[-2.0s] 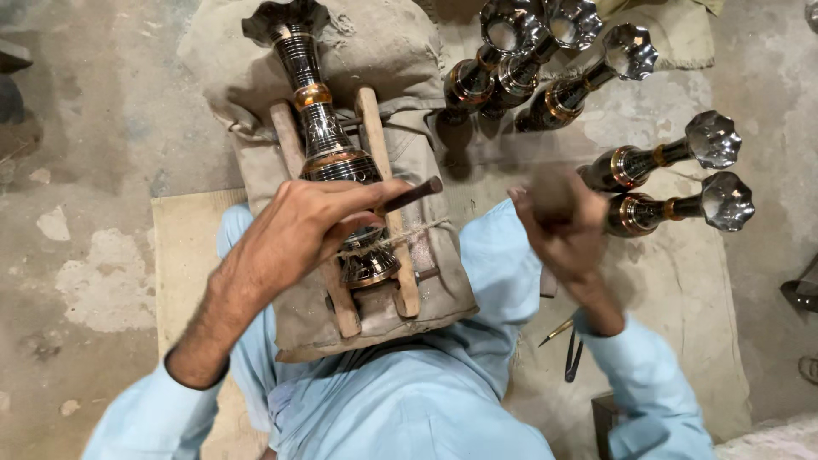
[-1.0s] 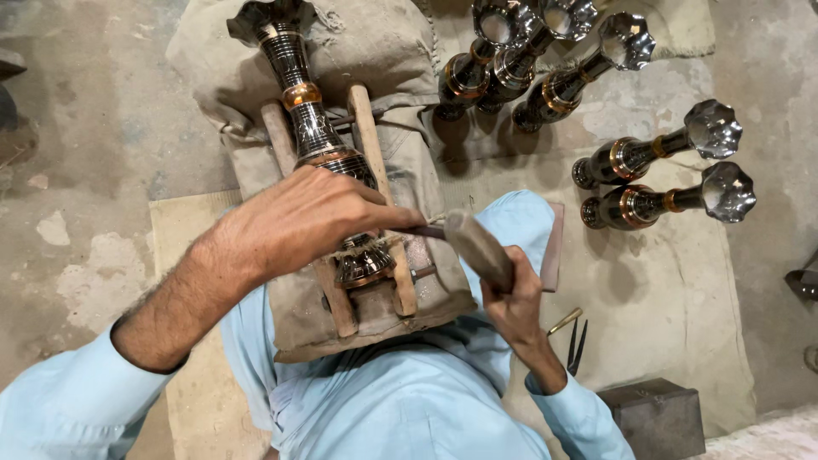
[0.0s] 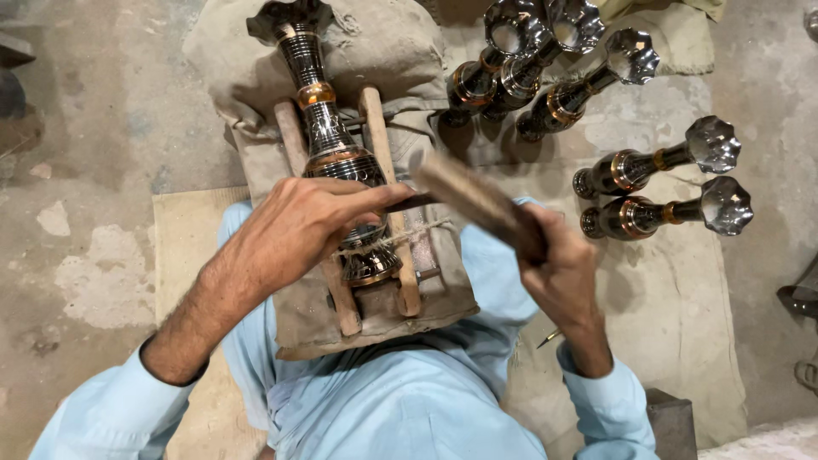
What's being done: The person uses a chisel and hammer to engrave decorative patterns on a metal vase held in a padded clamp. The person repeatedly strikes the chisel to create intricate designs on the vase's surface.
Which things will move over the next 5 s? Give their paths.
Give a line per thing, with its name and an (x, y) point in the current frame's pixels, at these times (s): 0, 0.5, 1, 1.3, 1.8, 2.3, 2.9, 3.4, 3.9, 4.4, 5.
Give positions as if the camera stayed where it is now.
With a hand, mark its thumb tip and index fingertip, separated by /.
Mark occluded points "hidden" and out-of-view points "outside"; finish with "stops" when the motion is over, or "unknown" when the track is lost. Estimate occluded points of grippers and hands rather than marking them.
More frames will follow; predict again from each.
dark metal chisel: (404, 203) (398, 200) (392, 176) (391, 182) (414, 195) (408, 194) (414, 203) (386, 178) (338, 181) (306, 195) (318, 183)
flat wooden mallet stick: (486, 208) (480, 208) (457, 203) (476, 182) (494, 198) (493, 198) (548, 217) (529, 129) (451, 133) (359, 80) (327, 66)
left hand: (364, 223)/(407, 190) (371, 222)/(396, 184) (375, 213)/(390, 158) (376, 212)/(393, 159) (354, 211)/(411, 179) (364, 211)/(407, 180) (354, 208)/(411, 183) (370, 208)/(384, 161) (350, 207)/(332, 159) (340, 210)/(292, 179) (344, 209)/(308, 176)
right hand: (517, 237)/(534, 209) (515, 244)/(523, 203) (494, 244)/(486, 191) (521, 213)/(533, 175) (505, 247)/(526, 214) (492, 263)/(518, 220) (502, 240)/(522, 212) (517, 200)/(542, 149) (520, 184)/(502, 122) (490, 122)/(453, 70) (480, 114)/(422, 47)

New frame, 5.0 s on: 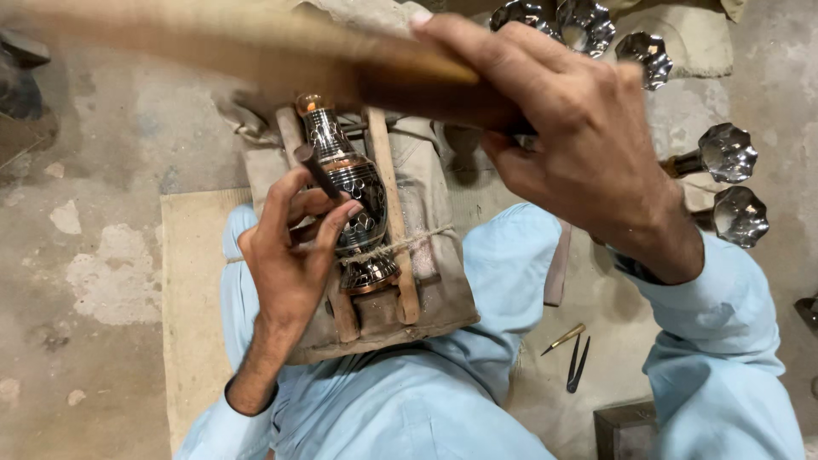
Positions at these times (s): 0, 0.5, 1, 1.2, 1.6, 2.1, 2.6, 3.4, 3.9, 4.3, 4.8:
dark metal chisel: (323, 179) (364, 167) (330, 161) (328, 160) (334, 159) (344, 159) (361, 158) (414, 178) (417, 189) (425, 208) (424, 206)
flat wooden mallet stick: (332, 61) (469, 65) (421, 108) (431, 39) (362, 75) (398, 87) (427, 103) (569, 119) (473, 190) (560, 207) (509, 226)
left hand: (349, 206)/(313, 172) (358, 208)/(352, 157) (354, 192)/(320, 147) (353, 194)/(315, 149) (353, 193)/(323, 149) (351, 196)/(330, 148) (360, 196)/(352, 144) (387, 212)/(410, 164) (383, 211)/(415, 174) (384, 220)/(426, 192) (380, 199)/(430, 184)
right hand: (490, 113)/(430, 43) (507, 135)/(487, 74) (489, 108)/(447, 68) (496, 82)/(455, 15) (488, 95)/(442, 29) (493, 103)/(459, 39) (513, 123)/(500, 72) (506, 202)/(513, 178) (484, 247)/(496, 203) (491, 243)/(513, 221) (494, 240)/(513, 214)

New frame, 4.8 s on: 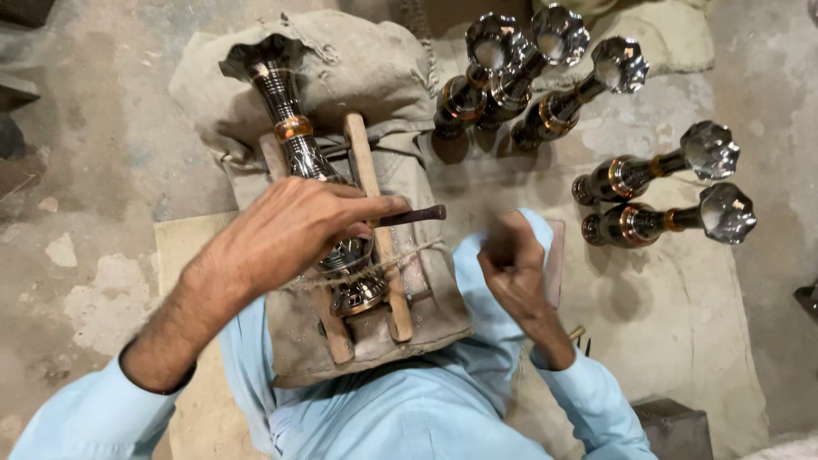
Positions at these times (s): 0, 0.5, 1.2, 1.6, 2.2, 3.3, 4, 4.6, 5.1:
dark metal chisel: (405, 217) (385, 196) (353, 180) (347, 188) (304, 174) (327, 168) (362, 172) (393, 197) (406, 221)
flat wooden mallet stick: (498, 230) (457, 172) (468, 85) (420, 92) (443, 147) (396, 106) (415, 130) (443, 223) (530, 219)
left hand: (361, 213)/(409, 195) (356, 223)/(379, 180) (344, 217)/(337, 167) (339, 221)/(334, 172) (333, 202)/(292, 159) (334, 208)/(313, 153) (349, 213)/(361, 161) (362, 227)/(392, 186) (360, 234)/(405, 205)
right hand: (485, 244)/(501, 217) (504, 206)/(511, 170) (483, 149)/(464, 86) (486, 155)/(455, 84) (480, 156)/(436, 115) (458, 120)/(411, 50) (488, 163)/(473, 114) (474, 258)/(465, 203) (493, 249)/(516, 218)

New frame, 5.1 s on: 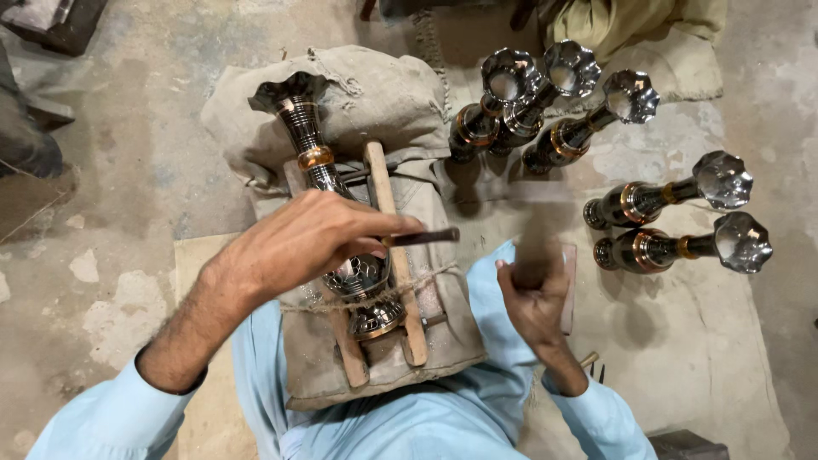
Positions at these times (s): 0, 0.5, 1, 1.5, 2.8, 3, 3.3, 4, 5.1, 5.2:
dark metal chisel: (418, 238) (410, 213) (383, 190) (374, 185) (357, 195) (322, 176) (317, 180) (324, 178) (397, 189) (407, 198)
flat wooden mallet stick: (537, 236) (568, 181) (541, 99) (476, 64) (470, 133) (465, 125) (471, 155) (391, 82) (475, 212) (485, 202)
left hand: (374, 251)/(417, 222) (374, 235)/(406, 198) (372, 227)/(375, 178) (362, 223)/(360, 173) (356, 229)/(342, 183) (344, 206)/(319, 171) (346, 210)/(311, 170) (345, 212)/(316, 172) (379, 223)/(396, 170) (376, 231)/(406, 183)
right hand: (501, 266)/(524, 236) (511, 247)/(518, 210) (521, 198)/(523, 143) (510, 160)/(492, 84) (551, 160)/(498, 92) (560, 169)/(503, 100) (510, 161)/(468, 124) (480, 100)/(400, 37) (530, 224)/(510, 182) (531, 221)/(516, 181)

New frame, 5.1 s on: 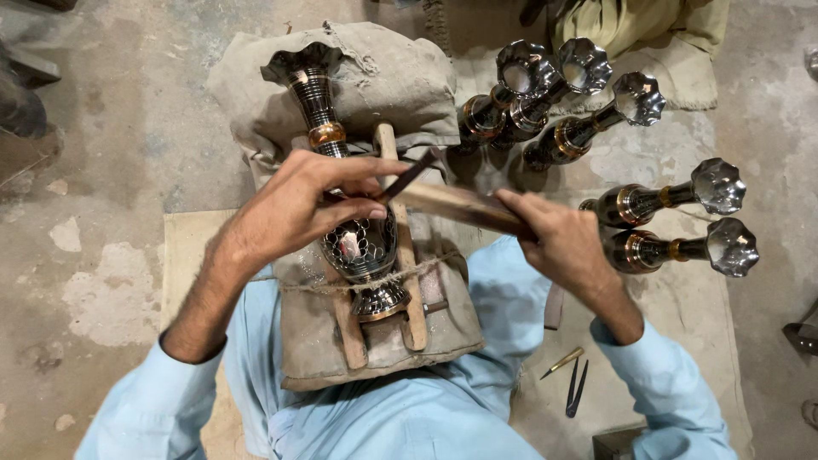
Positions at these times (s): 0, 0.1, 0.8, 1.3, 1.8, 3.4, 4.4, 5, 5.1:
dark metal chisel: (404, 180) (413, 189) (428, 220) (404, 179) (361, 167) (328, 166) (380, 164) (416, 187) (418, 190)
flat wooden mallet stick: (473, 210) (483, 201) (558, 217) (500, 155) (507, 88) (394, 14) (509, 71) (535, 159) (612, 121)
left hand: (383, 214)/(405, 161) (379, 221)/(413, 174) (359, 220)/(418, 202) (381, 214)/(399, 160) (369, 209)/(348, 157) (360, 205)/(322, 165) (377, 214)/(370, 156) (383, 220)/(412, 168) (383, 220)/(417, 172)
right hand: (526, 225)/(510, 182) (527, 223)/(517, 182) (531, 214)/(548, 194) (544, 189)/(550, 143) (520, 121)/(493, 50) (443, 52)/outside (537, 143)/(517, 66) (559, 210)/(563, 155) (563, 203)/(578, 157)

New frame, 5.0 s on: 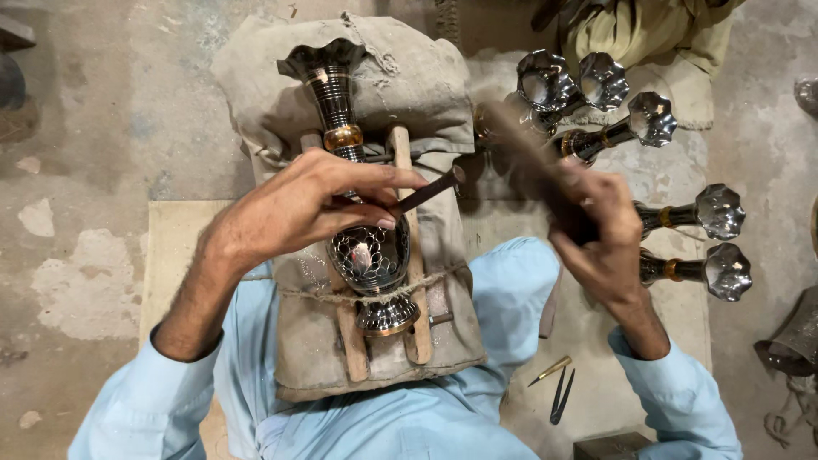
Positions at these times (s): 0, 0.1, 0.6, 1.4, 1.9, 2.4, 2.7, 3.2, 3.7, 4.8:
dark metal chisel: (426, 193) (428, 197) (435, 205) (398, 164) (373, 153) (351, 159) (344, 157) (332, 155) (338, 155) (355, 152)
flat wooden mallet stick: (539, 172) (618, 143) (555, 190) (589, 45) (526, 34) (473, 33) (485, 46) (484, 26) outside (519, 44)
left hand: (388, 225)/(423, 173) (388, 224)/(429, 178) (395, 226)/(434, 185) (389, 208)/(385, 145) (385, 204)/(360, 149) (377, 201)/(342, 149) (374, 203)/(341, 153) (371, 196)/(324, 155) (371, 198)/(328, 153) (374, 203)/(344, 142)
right hand: (556, 224)/(569, 171) (561, 217)/(582, 175) (557, 214)/(587, 171) (583, 129)/(565, 38) (557, 83)/outside (548, 58)/(516, 8) (558, 53)/outside (580, 43)/outside (536, 30)/outside (600, 44)/outside

